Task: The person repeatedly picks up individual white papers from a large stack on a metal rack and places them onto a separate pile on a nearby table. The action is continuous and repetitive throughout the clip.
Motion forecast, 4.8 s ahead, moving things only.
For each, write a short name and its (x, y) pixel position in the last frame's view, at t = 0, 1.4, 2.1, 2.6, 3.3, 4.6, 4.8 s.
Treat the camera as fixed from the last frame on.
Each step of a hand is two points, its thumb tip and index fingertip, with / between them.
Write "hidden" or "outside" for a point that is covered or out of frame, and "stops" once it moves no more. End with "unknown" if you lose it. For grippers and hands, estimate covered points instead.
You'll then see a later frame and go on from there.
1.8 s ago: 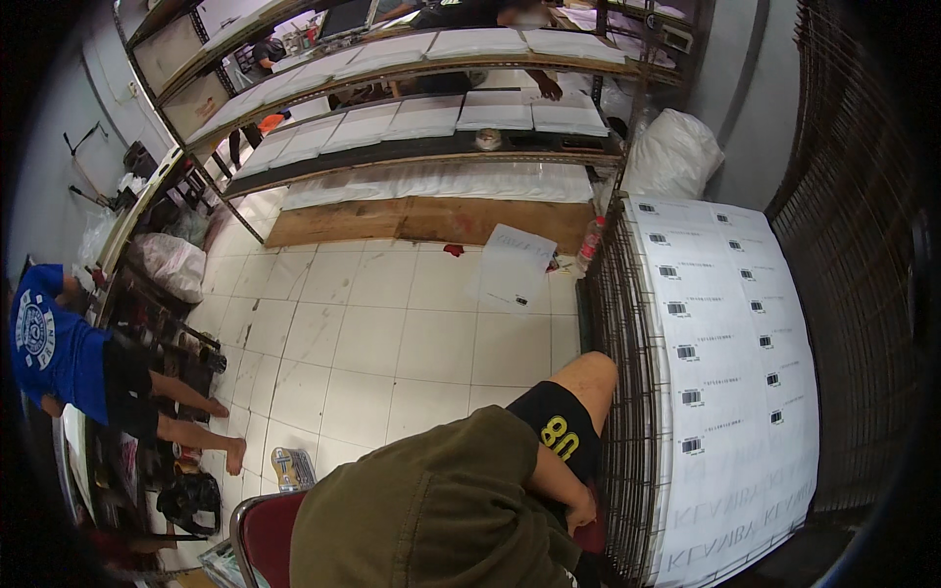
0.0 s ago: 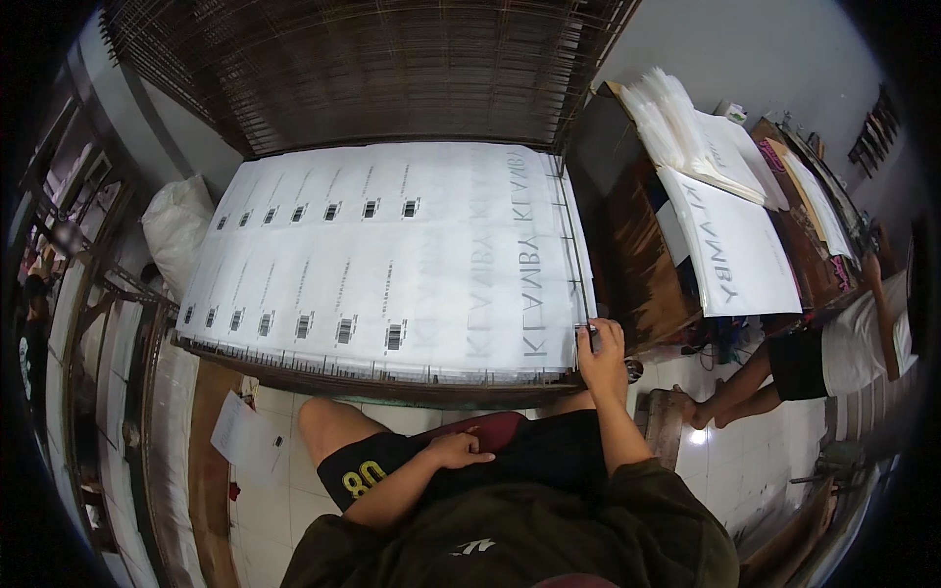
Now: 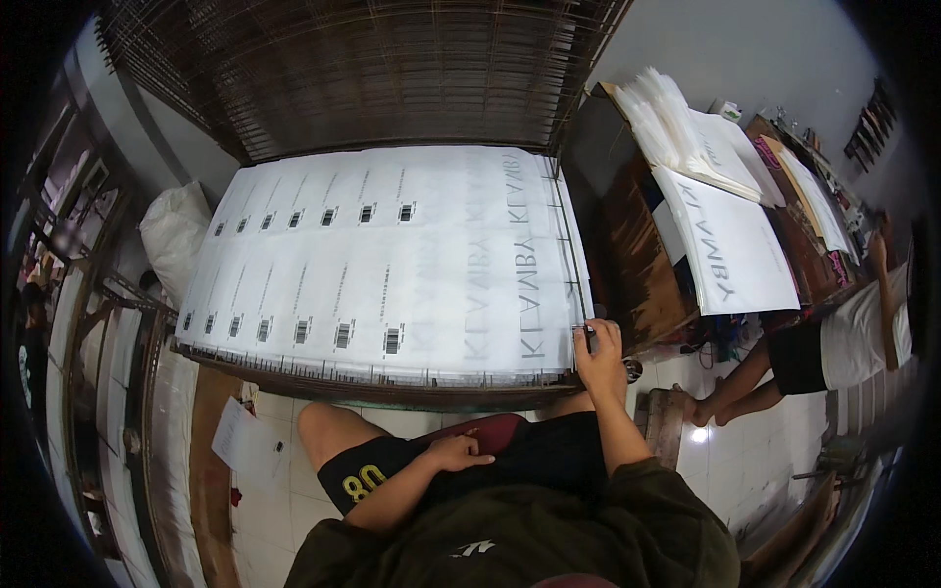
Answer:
white printed KLAMBY sheet: hidden (727, 193) (470, 119) (447, 220) (528, 139) (586, 195) (524, 156)
left hand: (493, 461)/(472, 460) (487, 412)/(463, 419) (469, 405)/(449, 421) (466, 406)/(447, 423) (462, 407)/(440, 422) (465, 415)/(444, 424) (516, 432)/(508, 418)
right hand: (582, 333)/(591, 323) (737, 200)/(733, 211) (454, 12)/outside (514, 24)/(478, 18) (540, 24)/(539, 14) (618, 3)/outside (623, 63)/(654, 36)

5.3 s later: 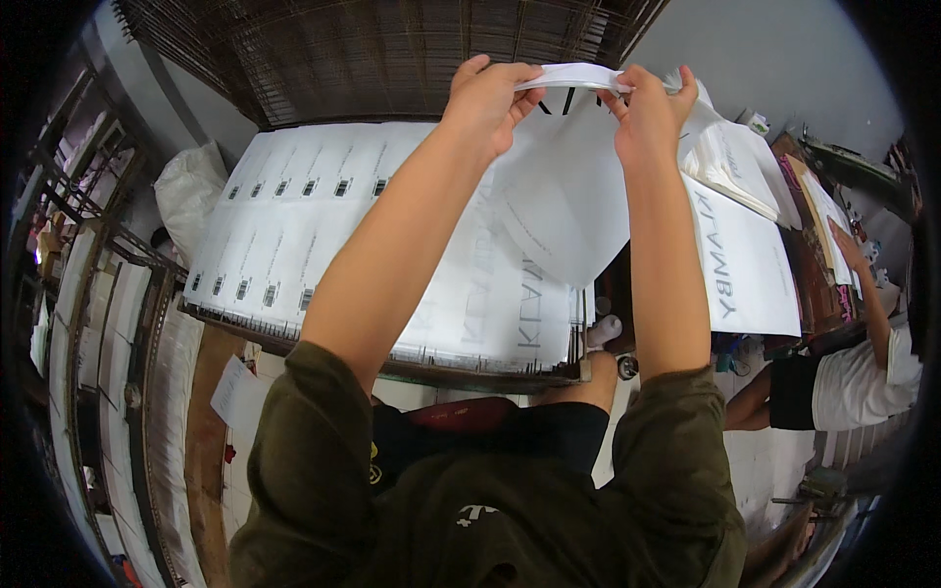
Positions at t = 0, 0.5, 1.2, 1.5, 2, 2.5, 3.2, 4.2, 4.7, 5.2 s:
white printed KLAMBY sheet: (566, 184) (597, 97) (525, 194) (526, 189) (522, 176) stops
white printed KLAMBY sheet: hidden hidden (733, 239) (733, 239) (733, 258) (743, 277) (652, 372) (519, 240) (518, 236) (516, 229)
left hand: (530, 70)/(503, 67) (507, 91)/(486, 54) (459, 242)/(453, 230) (456, 239)/(447, 225) (505, 319)/(496, 296) (546, 371)/(541, 353) (542, 279)/(547, 240) (458, 283)/(450, 267) (454, 281)/(442, 264) (476, 433)/(473, 412)
right hand: (622, 79)/(677, 76) (676, 131)/(696, 112) (579, 260)/(588, 250) (588, 258)/(600, 250) (756, 339)/(746, 343) (745, 345)/(748, 346) (768, 395)/(784, 301) (587, 307)/(590, 295) (585, 303)/(591, 294) outside

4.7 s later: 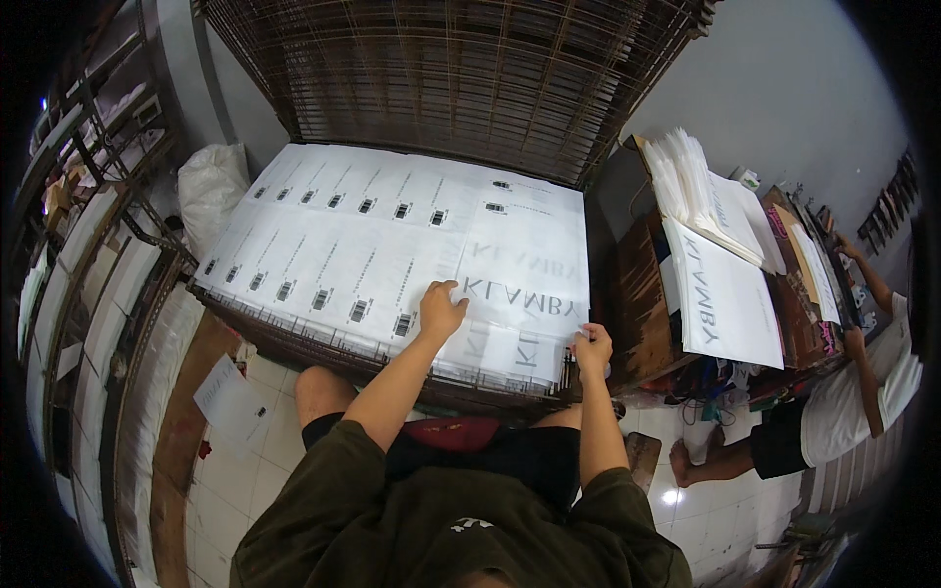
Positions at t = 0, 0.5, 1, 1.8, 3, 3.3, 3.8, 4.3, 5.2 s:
hinged wire rack shelf: hidden (451, 40) (449, 83) (401, 268) stops
white printed KLAMBY sheet: hidden hidden hidden hidden (605, 234) (426, 223) (292, 186) (304, 179) (312, 177)
left hand: (463, 301)/(454, 285) (469, 446)/(467, 427) (466, 445)/(459, 428) (463, 447)/(459, 428) (475, 457)/(476, 428) (473, 462)/(467, 444) (496, 452)/(492, 436) (509, 443)/(503, 437) (517, 448)/(515, 438)
right hand: (581, 334)/(586, 327) (629, 53)/(647, 20) (614, 88)/(633, 92) (684, 312)/(697, 295) (637, 113)/(610, 86) (419, 110)/(367, 111) (353, 105)/(337, 91) (355, 183)/(370, 163) (365, 180)/(379, 164)

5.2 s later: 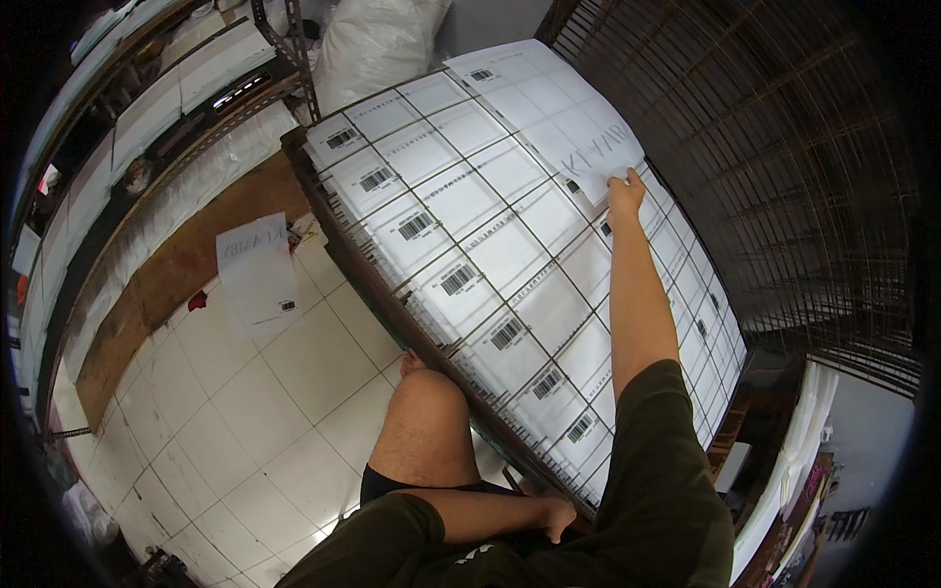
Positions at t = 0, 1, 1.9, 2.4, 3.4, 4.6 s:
white printed KLAMBY sheet: (547, 115) (530, 83) stops
white printed KLAMBY sheet: hidden hidden (792, 536) (800, 520) (744, 284) (587, 144)
left hand: (551, 541)/(551, 528) (524, 535)/(529, 511) (524, 527)/(529, 502) (527, 529)/(534, 503) (533, 533)/(534, 508) (545, 543)/(552, 525)
right hand: (609, 177)/(629, 168) (754, 522)/(760, 517) (787, 529)/(776, 532) (839, 486)/(842, 504) (858, 270)/(853, 200) (644, 213)/(662, 200)

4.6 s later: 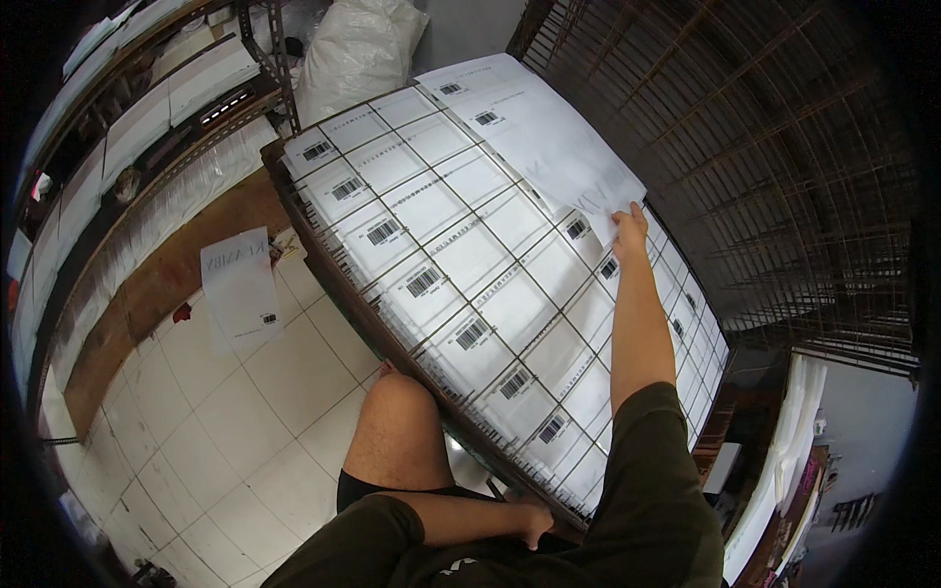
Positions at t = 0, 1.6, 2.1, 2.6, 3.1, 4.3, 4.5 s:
white printed KLAMBY sheet: (551, 150) (520, 118) stops
white printed KLAMBY sheet: hidden hidden hidden (787, 569) hidden (657, 235) (605, 169)
left hand: (530, 550)/(537, 532) (500, 514)/(508, 490) (499, 509)/(505, 485) (484, 493)/(486, 463) (470, 480)/(474, 450) (523, 538)/(521, 512) (530, 544)/(529, 517)
right hand: (613, 216)/(631, 203) (698, 544)/(722, 554) (760, 562)/(755, 564) (780, 515)/(776, 515) unknown

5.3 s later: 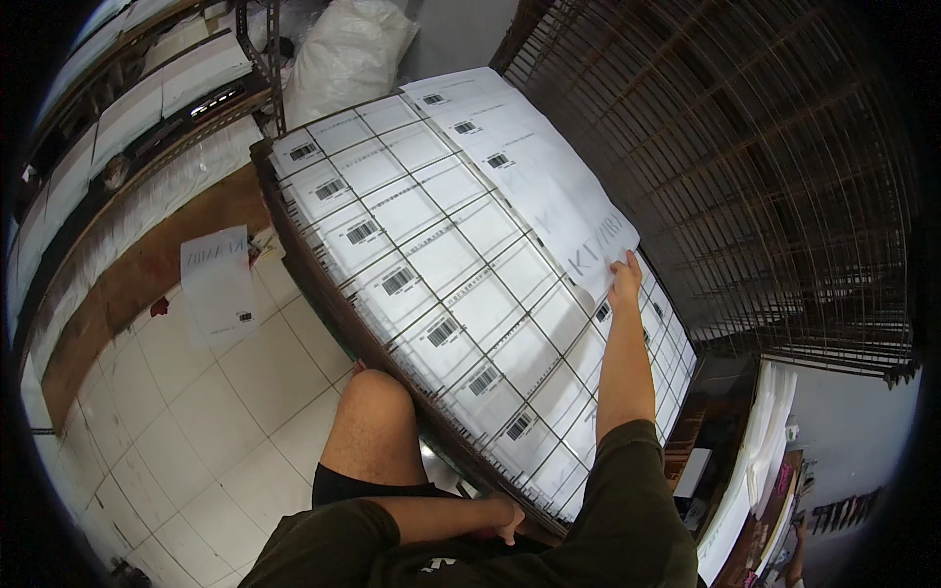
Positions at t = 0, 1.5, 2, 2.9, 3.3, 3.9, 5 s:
white printed KLAMBY sheet: (559, 198) (525, 147) stops
white printed KLAMBY sheet: hidden hidden (764, 525) (748, 482) (645, 310) (588, 240) (587, 240)
left hand: (508, 543)/(507, 521) (484, 528)/(484, 499) (483, 524)/(483, 496) (487, 527)/(494, 503) (490, 534)/(493, 510) (501, 537)/(501, 509) (500, 536)/(497, 513)
right hand: (613, 264)/(629, 249) (726, 522)/(736, 518) (762, 526)/(748, 525) (820, 422)/(826, 378) (781, 358)/(788, 305) (633, 313)/(649, 299) (636, 305)/(650, 288)

